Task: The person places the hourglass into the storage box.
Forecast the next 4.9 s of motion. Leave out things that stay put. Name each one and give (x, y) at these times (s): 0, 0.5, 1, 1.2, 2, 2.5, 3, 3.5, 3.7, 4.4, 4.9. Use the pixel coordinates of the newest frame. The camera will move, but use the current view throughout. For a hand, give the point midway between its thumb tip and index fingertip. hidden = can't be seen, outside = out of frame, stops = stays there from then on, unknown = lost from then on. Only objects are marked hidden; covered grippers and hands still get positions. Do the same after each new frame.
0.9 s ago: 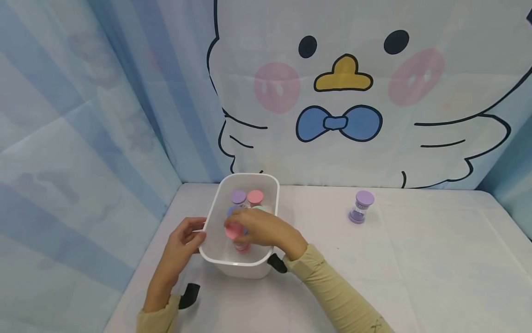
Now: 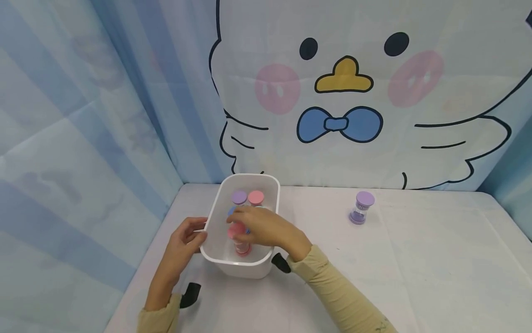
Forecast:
right hand: (234, 230) (241, 223) (257, 217) (262, 215) (288, 210) (305, 206) (322, 203) (335, 202) (340, 202) (353, 202) (358, 201)

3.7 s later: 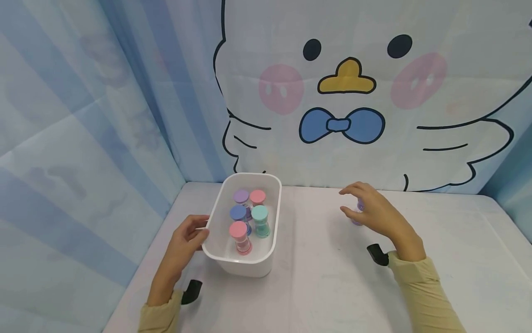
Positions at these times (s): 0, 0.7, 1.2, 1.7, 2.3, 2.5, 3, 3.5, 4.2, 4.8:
purple hourglass: (361, 209) (361, 209) (362, 209) (361, 209) (357, 207) (355, 206) (350, 207) (339, 209) (325, 210) (314, 209)
right hand: (342, 202) (355, 203) (359, 202) (358, 200) (356, 198) (354, 197) (349, 200) (338, 202) (324, 205) (315, 204)

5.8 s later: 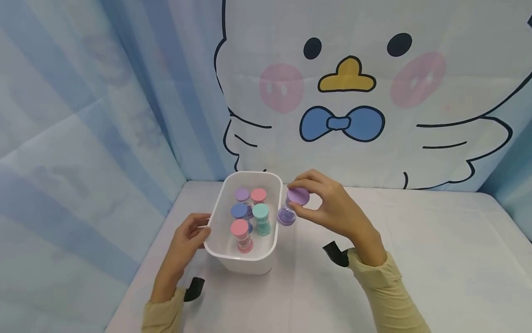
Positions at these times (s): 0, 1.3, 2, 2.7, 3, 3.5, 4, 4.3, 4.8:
purple hourglass: (293, 206) (261, 217) (259, 227) (260, 232) (258, 234) stops
right hand: (292, 201) (255, 207) (251, 220) (253, 227) (252, 230) (253, 234) (253, 233) stops

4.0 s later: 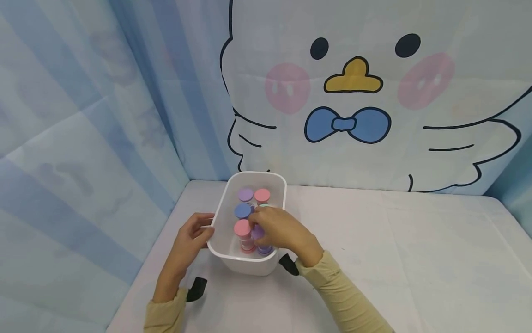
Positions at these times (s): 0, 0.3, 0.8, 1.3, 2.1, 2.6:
left hand: (218, 221) (218, 221) (218, 220) (217, 220) (221, 209) (244, 207)
right hand: (257, 234) (253, 234) (255, 231) (260, 226) (294, 217) (318, 216)

